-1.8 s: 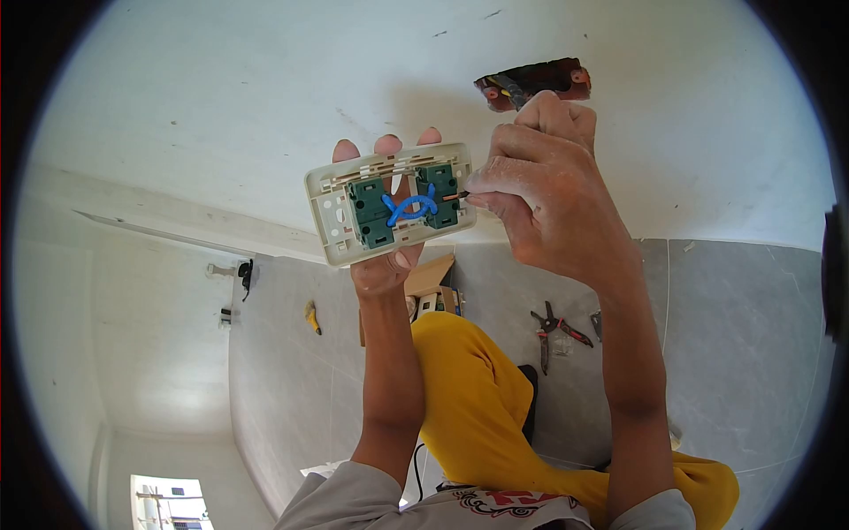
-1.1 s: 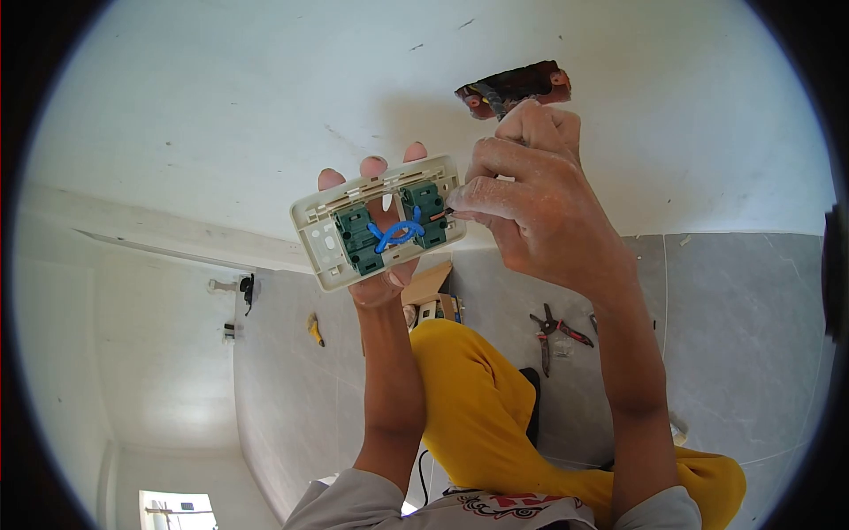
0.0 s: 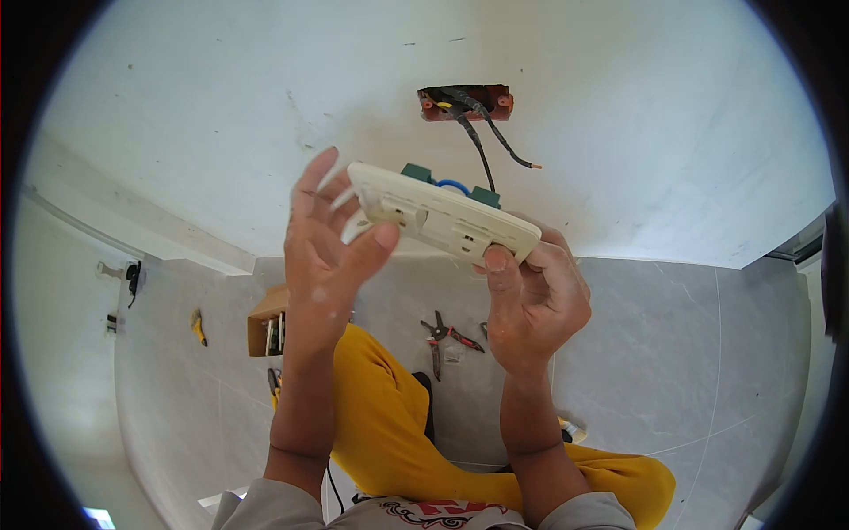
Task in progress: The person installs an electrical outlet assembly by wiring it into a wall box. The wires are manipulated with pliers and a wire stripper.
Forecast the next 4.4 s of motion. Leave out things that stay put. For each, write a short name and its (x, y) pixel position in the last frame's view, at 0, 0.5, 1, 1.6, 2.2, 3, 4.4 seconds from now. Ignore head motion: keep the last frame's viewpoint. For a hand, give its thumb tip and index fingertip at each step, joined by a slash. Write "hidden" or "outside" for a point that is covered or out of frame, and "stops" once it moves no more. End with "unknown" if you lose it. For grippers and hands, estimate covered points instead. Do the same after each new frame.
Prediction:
cream outlet plate with green sockets: (444, 212) (424, 217) (419, 213) (422, 207) (422, 207) (383, 276) (333, 211)
black wire with stripped end: (501, 139) (501, 139) (501, 139) (501, 139) (501, 139) (501, 139) (416, 151)
left hand: (407, 232)/(357, 155) (343, 208)/(380, 187) (341, 203)/(375, 186) (335, 207)/(378, 180) (336, 203)/(379, 178) (386, 224)/(398, 225) (288, 173)/(353, 151)
right hand: (481, 247)/(486, 237) (472, 252)/(467, 239) (454, 262)/(463, 243) (473, 247)/(468, 243) (480, 245)/(470, 244) (415, 281)/(424, 267) (408, 169)/(414, 156)

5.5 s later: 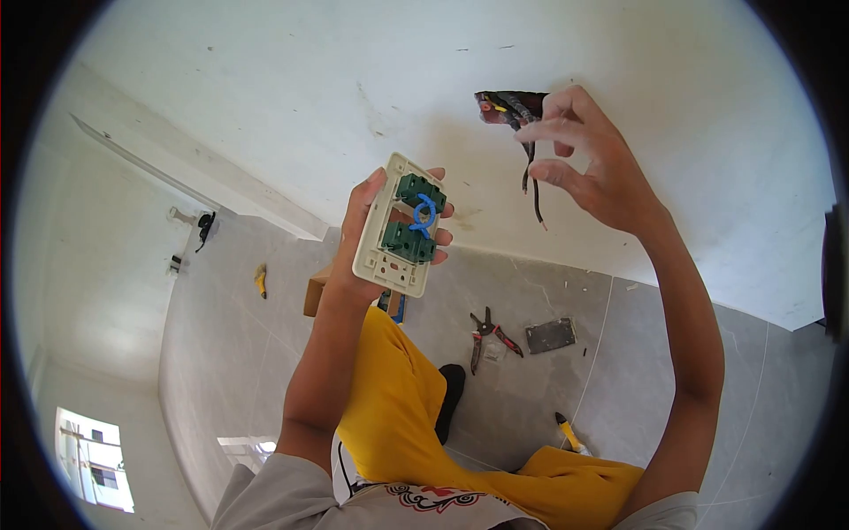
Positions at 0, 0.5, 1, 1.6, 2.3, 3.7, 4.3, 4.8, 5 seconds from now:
cream outlet plate with green sockets: (402, 225) (392, 225) (380, 228) (395, 212) (379, 211) (399, 218) (422, 229) (442, 211) (441, 210)
black wire with stripped end: (529, 156) (531, 147) (523, 157) (538, 153) (527, 169) (513, 171) (493, 172) (486, 168) (483, 165)
left hand: (367, 167)/(437, 172) (358, 171)/(429, 172) (345, 176)/(412, 167) (420, 229)/(376, 168) (407, 225)/(366, 167) (427, 219)/(389, 172) (403, 173)/(452, 188) (412, 162)/(448, 161) (414, 164)/(443, 155)
right hand: (529, 170)/(531, 148) (526, 152)/(540, 175) (513, 186)/(528, 179) (548, 214)/(537, 175) (530, 198)/(539, 181) (512, 197)/(521, 185) (483, 182)/(496, 179) (481, 176)/(494, 169) (481, 174)/(494, 167)

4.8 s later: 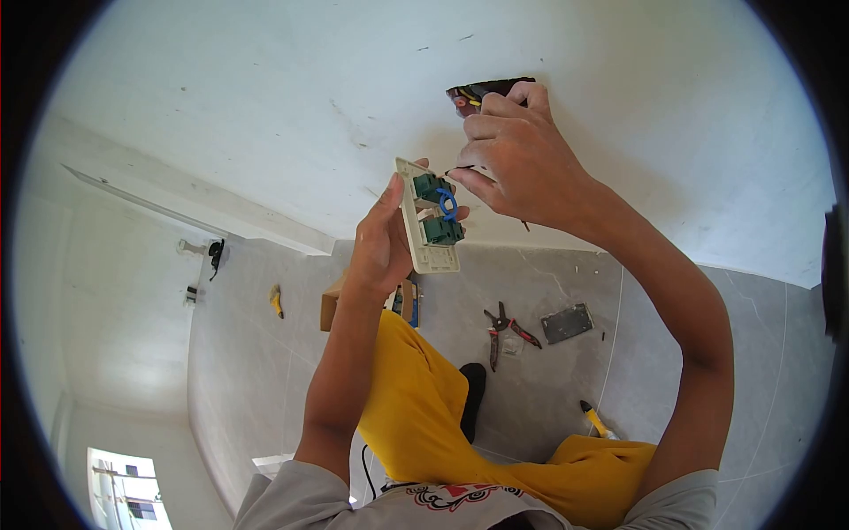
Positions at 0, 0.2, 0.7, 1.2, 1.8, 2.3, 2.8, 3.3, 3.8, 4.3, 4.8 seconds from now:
cream outlet plate with green sockets: (430, 216) (429, 215) (430, 207) (438, 221) (438, 193) (444, 208) (451, 219) (451, 225) (449, 210) (478, 225) (489, 214)
black wire with stripped end: (464, 167) (460, 165) (448, 168) (450, 173) (459, 179) (459, 177) (471, 175) (471, 184) (474, 177) (495, 177) (495, 161)
left hand: (390, 172)/(430, 164) (392, 174)/(425, 159) (413, 187)/(417, 163) (390, 180)/(439, 187) (434, 193)/(431, 164) (432, 195)/(434, 161) (422, 175)/(454, 173) (437, 202)/(445, 173) (438, 194)/(438, 159) (466, 217)/(470, 171) (398, 241)/(409, 218)
right hand: (462, 175)/(475, 166) (462, 173)/(474, 164) (463, 173)/(470, 171) (469, 174)/(467, 173) (470, 181)/(469, 179) (472, 184)/(473, 179) (493, 175)/(486, 176) (493, 184)/(481, 184) (491, 183)/(491, 178) (504, 185)/(503, 170) (563, 105)/(554, 78)

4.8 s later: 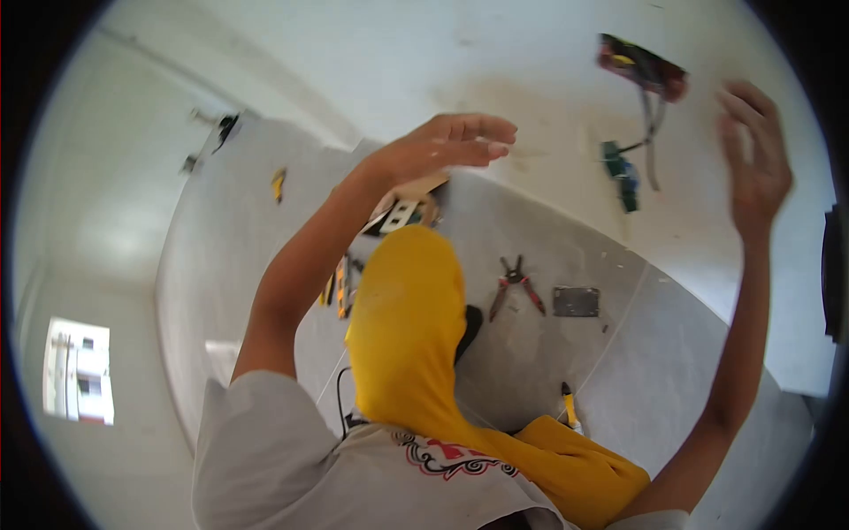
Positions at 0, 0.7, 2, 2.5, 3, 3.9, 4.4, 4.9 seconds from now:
cream outlet plate with green sockets: (614, 174) (614, 174) (614, 174) (620, 181) (553, 149) (563, 167) (577, 190) (566, 167)
yellow-handled pliers: (328, 289) (328, 289) (568, 184) (739, 180) (578, 208) (587, 213) (592, 211) (591, 222)
left hand: (490, 150)/(500, 132) (337, 296)/(320, 285) (469, 389)/(590, 344) (608, 148)/(592, 120) (531, 67)/(578, 95) (553, 121)/(541, 109) (569, 136)/(570, 140) (545, 113)/(556, 112)
right hand: (723, 117)/(722, 92) (697, 147)/(701, 137) (612, 468)/(554, 390) (773, 296)/(781, 265) (596, 283)/(599, 265) (598, 266)/(593, 247) (603, 267)/(606, 265) (601, 276)/(602, 256)

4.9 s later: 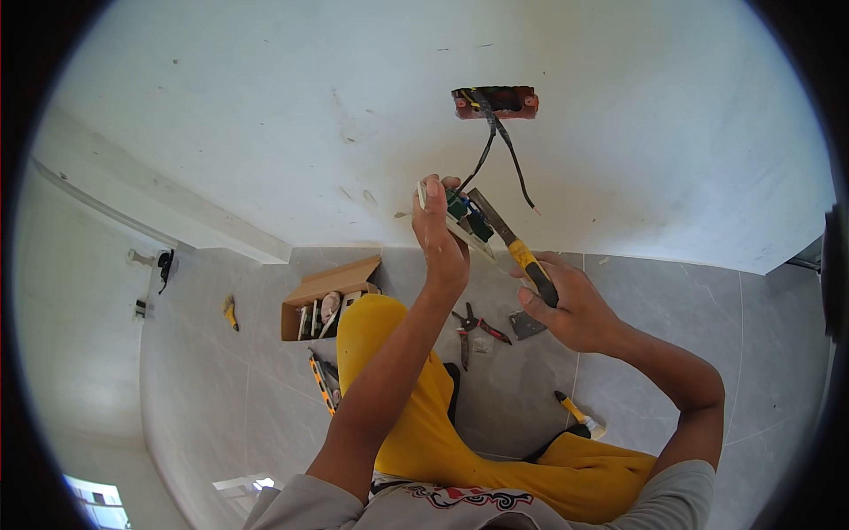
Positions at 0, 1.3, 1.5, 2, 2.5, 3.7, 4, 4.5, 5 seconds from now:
yellow-handled pliers: (513, 246) (513, 247) (500, 246) (500, 242) (503, 242) (491, 231) (494, 231) (492, 238) (598, 283)
left hand: (425, 184)/(437, 176) (415, 164)/(468, 181) (410, 160)/(460, 181) (415, 153)/(456, 181) (410, 158)/(450, 182) (417, 157)/(449, 180) (415, 156)/(449, 180) (411, 152)/(450, 183) (418, 177)/(429, 167)
right hand: (522, 293)/(520, 275) (534, 296)/(543, 230) (532, 308)/(526, 221) (534, 308)/(519, 217) (529, 290)/(524, 269) (519, 269)/(523, 270) (519, 270)/(527, 249) (540, 291)/(516, 220) (603, 314)/(603, 283)

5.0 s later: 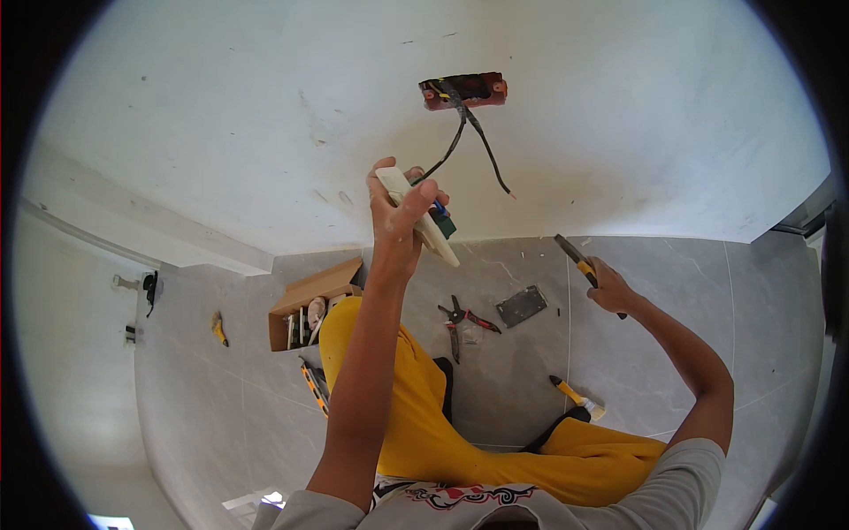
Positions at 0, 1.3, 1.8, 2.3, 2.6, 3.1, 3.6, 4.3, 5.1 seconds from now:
cream outlet plate with green sockets: (419, 216) (395, 214) (390, 214) (393, 213) (394, 213) (397, 214) (407, 214) (416, 222) (417, 219)
yellow-handled pliers: (582, 264) (618, 299) (618, 299) (618, 299) (618, 299) (618, 299) (618, 299) (618, 299) hidden
black wire with stripped end: (490, 151) (474, 150) (481, 143) (476, 148) (480, 151) (496, 140) (483, 149) (473, 134) (468, 138)
left hand: (390, 171)/(401, 161) (360, 155)/(400, 155) (358, 158)/(391, 154) (358, 159)/(392, 153) (359, 159)/(393, 153) (363, 162)/(393, 154) (372, 161)/(409, 157) (387, 170)/(424, 168) (383, 169)/(418, 162)
right hand: (591, 294)/(587, 264) (480, 204)/(466, 175) (465, 195)/(481, 179) (465, 196)/(480, 137) (478, 205)/(482, 180) (499, 200)/(513, 174) (480, 183)/(482, 180) (459, 156)/(463, 155) (442, 169)/(452, 166)

